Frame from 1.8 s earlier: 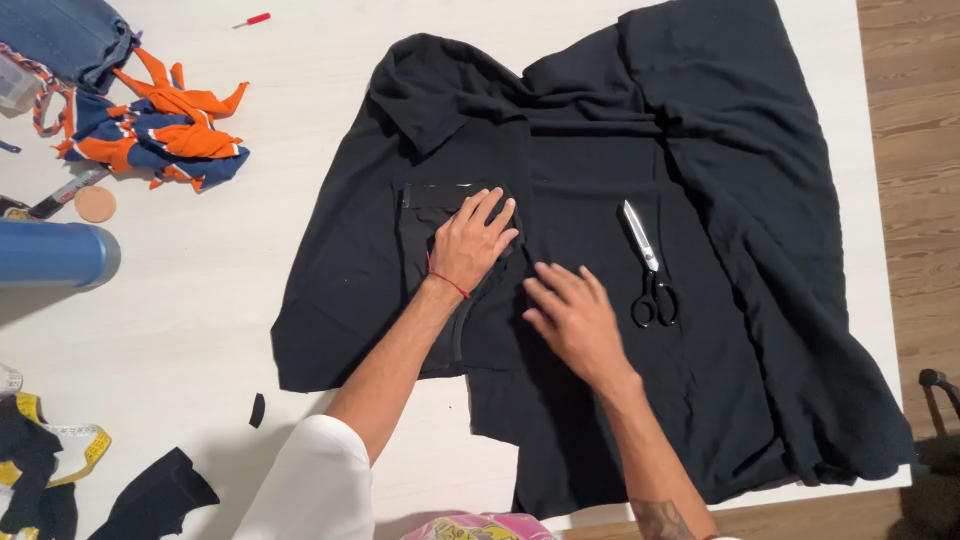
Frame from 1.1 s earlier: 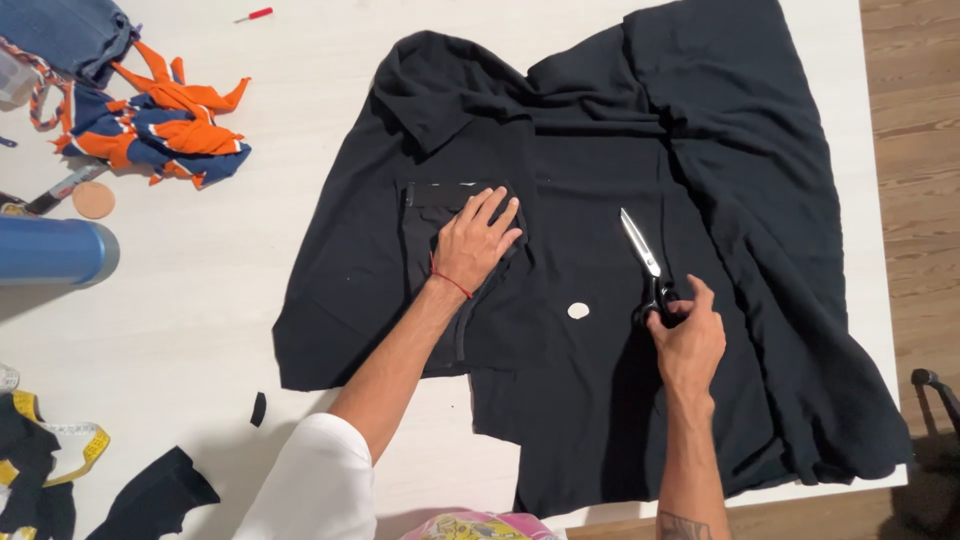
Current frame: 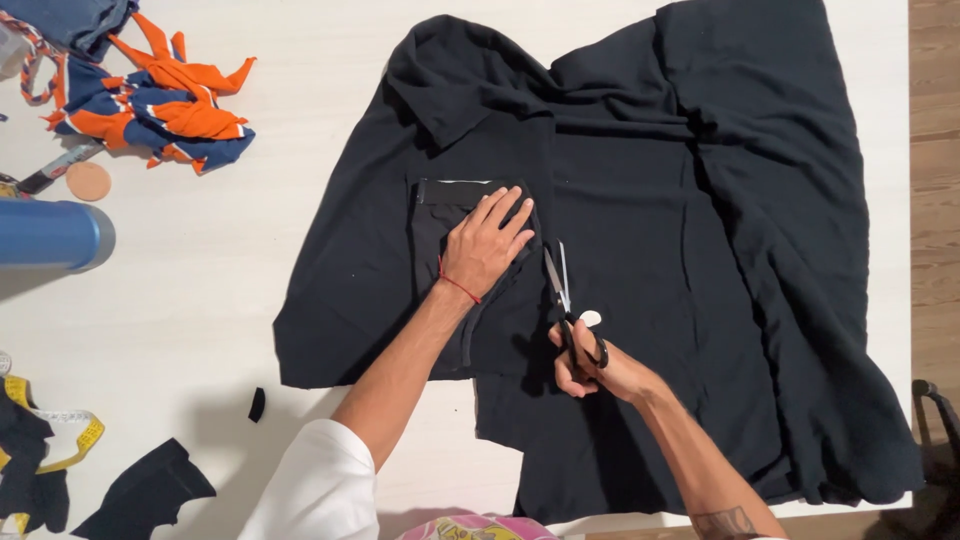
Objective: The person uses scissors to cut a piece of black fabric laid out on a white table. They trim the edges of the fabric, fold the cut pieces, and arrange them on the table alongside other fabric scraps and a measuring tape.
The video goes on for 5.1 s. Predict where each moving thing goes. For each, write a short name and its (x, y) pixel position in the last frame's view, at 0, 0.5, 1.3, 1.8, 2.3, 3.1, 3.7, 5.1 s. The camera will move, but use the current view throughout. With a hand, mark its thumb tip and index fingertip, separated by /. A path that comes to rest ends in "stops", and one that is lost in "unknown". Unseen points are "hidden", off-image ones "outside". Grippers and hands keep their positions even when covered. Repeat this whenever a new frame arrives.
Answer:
black-handled scissors: (567, 315) (566, 313) (576, 308) (573, 313) (561, 298) (555, 279) stops
left hand: (534, 231)/(530, 201) (532, 228)/(529, 200) (534, 235)/(527, 203) (522, 251)/(527, 202) (522, 248)/(530, 202) (529, 234)/(527, 193) stops
right hand: (581, 318)/(554, 353) (574, 326)/(553, 346) (597, 318)/(560, 342) (591, 321)/(559, 352) (559, 314)/(544, 333) (548, 303)/(542, 321) (542, 303)/(539, 318) (550, 299)/(540, 318)

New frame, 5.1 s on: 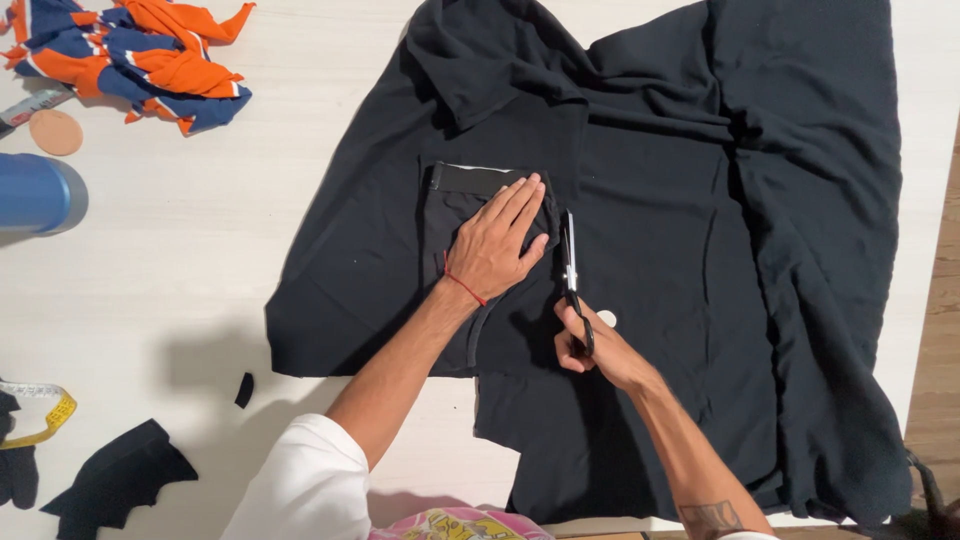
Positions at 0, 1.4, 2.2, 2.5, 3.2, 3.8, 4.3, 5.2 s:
black-handled scissors: (571, 283) (567, 264) (567, 259) (571, 279) (572, 290) (565, 257) (563, 252) (583, 306)
left hand: (546, 232)/(543, 186) (536, 233)/(542, 187) (535, 234)/(540, 187) (552, 254)/(552, 200) (537, 226)/(536, 211) (539, 228)/(536, 214) (542, 244)/(540, 220) (550, 262)/(543, 219)
right hand: (567, 305)/(552, 322) (554, 285)/(547, 303) (553, 282)/(547, 297) (575, 294)/(556, 316) (584, 307)/(552, 328) (569, 271)/(547, 294) (544, 270)/(539, 285) (595, 328)/(574, 345)

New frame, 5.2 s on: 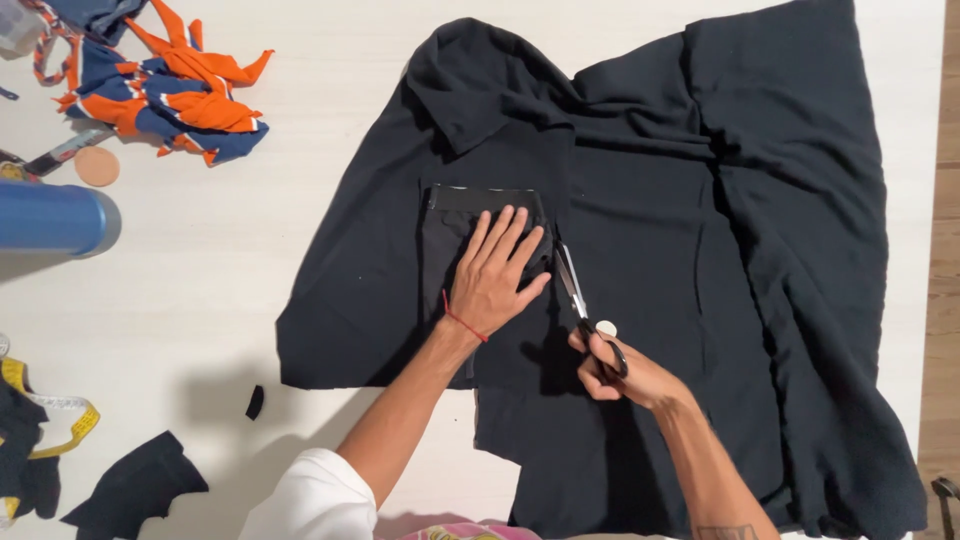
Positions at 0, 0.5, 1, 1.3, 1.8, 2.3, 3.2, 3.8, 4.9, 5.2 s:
black-handled scissors: (582, 314) (619, 451) (720, 502) (770, 336) (650, 209) (621, 205) (606, 200) stops
dark gray folded underwear: (465, 260) (465, 260) (465, 260) (465, 260) (465, 260) (465, 260) (465, 260) (457, 267) (443, 278) (321, 362)
left hand: (548, 270)/(540, 230) (526, 299)/(514, 246) (545, 339)/(523, 296) (578, 296)/(552, 272) (575, 231)/(537, 210) (554, 230)/(530, 212) (537, 228)/(536, 228) (534, 219)/(525, 226) (496, 239)/(494, 233) (285, 438)/(285, 433)
right hand: (593, 333)/(575, 352) (640, 499)/(608, 491) outside/(714, 536) (833, 365)/(787, 380) (682, 209)/(692, 232) (652, 201)/(661, 223) (645, 214)/(656, 221) (640, 219)/(663, 219) (646, 202)/(656, 212) (636, 210)/(652, 216)

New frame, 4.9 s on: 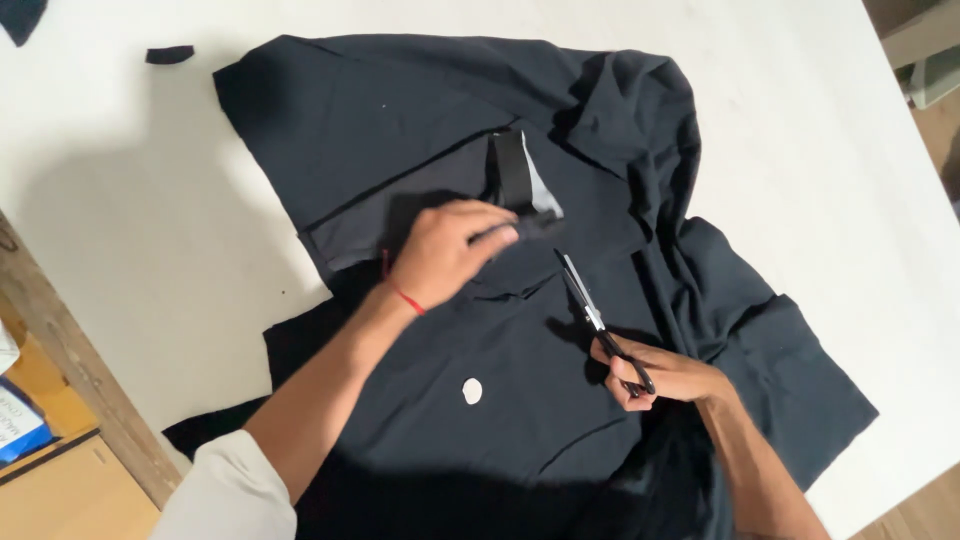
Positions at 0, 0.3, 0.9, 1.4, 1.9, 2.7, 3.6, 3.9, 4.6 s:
black-handled scissors: (595, 320) (593, 316) (596, 317) (594, 319) (589, 315) (590, 309) (593, 309) (582, 297) (584, 288)
dark gray folded underwear: (438, 198) (264, 115) (267, 175) stops
left hand: (512, 229)/(516, 225) (146, 102)/(153, 104) (547, 280)/(540, 279) (547, 261)/(547, 277) (539, 258)/(541, 271) (532, 250)/(537, 271) (530, 256)/(534, 271) (540, 255)/(535, 270) (535, 260)/(533, 278)
right hand: (613, 361)/(604, 377) (606, 355)/(604, 374) (610, 353)/(606, 374) (605, 357)/(606, 378) (602, 360)/(610, 371) (606, 350)/(635, 386) (602, 366)/(616, 362) (593, 340)/(610, 357) (592, 337)/(610, 338)

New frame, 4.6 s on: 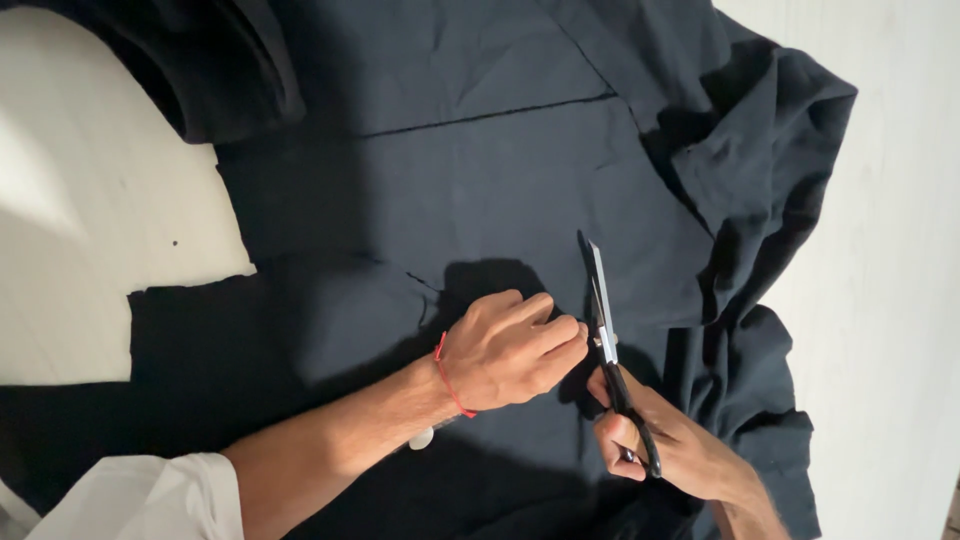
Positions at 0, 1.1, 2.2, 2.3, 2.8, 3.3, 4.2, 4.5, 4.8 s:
black-handled scissors: (607, 349) (607, 307) (606, 264) (605, 261) (613, 266) (607, 254) (613, 258) (619, 288) (617, 265)
left hand: (575, 320)/(562, 340) (555, 321)/(541, 358) (558, 323)/(545, 354) (557, 324)/(545, 354) (564, 313)/(551, 347) (557, 332)/(533, 366) (567, 325)/(548, 353) (515, 306)/(506, 308) (511, 322)/(502, 321)
right hand: (598, 419)/(620, 427) (610, 381)/(582, 373) (593, 331)/(611, 348) (591, 330)/(612, 345) (615, 341)/(613, 351) (601, 324)/(604, 337) (634, 335)/(603, 345) (652, 365)/(606, 370) (644, 346)/(598, 351)

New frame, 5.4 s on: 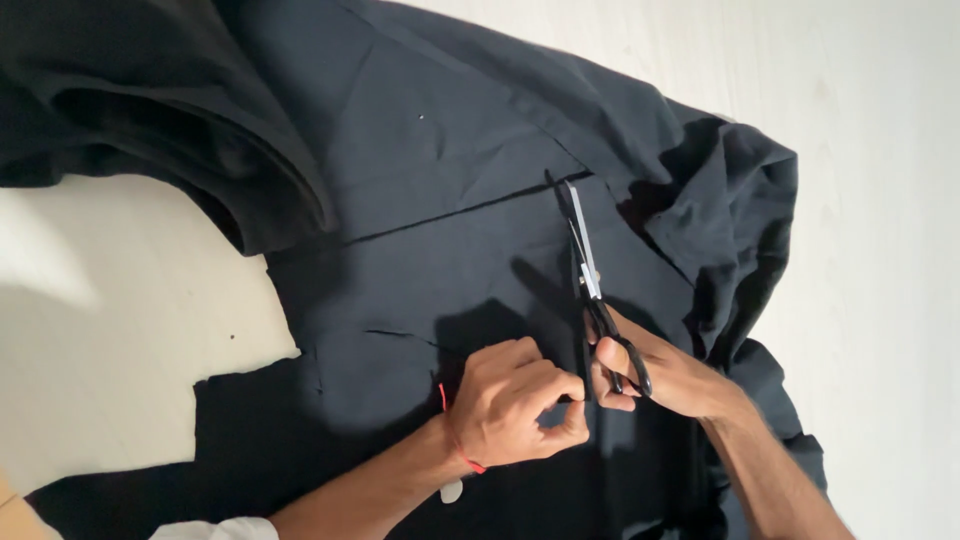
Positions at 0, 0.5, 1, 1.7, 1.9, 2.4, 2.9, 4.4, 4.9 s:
black-handled scissors: (590, 282) (585, 277) (585, 274) (763, 362) (703, 428) (667, 450) stops
dark gray folded underwear: (153, 108) (153, 108) (153, 108) (153, 108) (153, 108) (153, 108) (153, 108) (67, 84) outside
black fabric panel: (450, 285) (448, 283) (448, 283) (446, 278) (471, 297) stops
left hand: (575, 388)/(558, 400) (576, 386)/(559, 400) (573, 381)/(561, 395) (586, 377)/(583, 385) (595, 382)/(588, 394) (426, 392)/(458, 376) (227, 372)/(253, 352) outside outside
right hand: (590, 348)/(601, 358) (585, 343)/(574, 352) (575, 340)/(571, 343) (711, 430)/(749, 399) (662, 486)/(705, 455) outside outside (50, 65)/outside outside

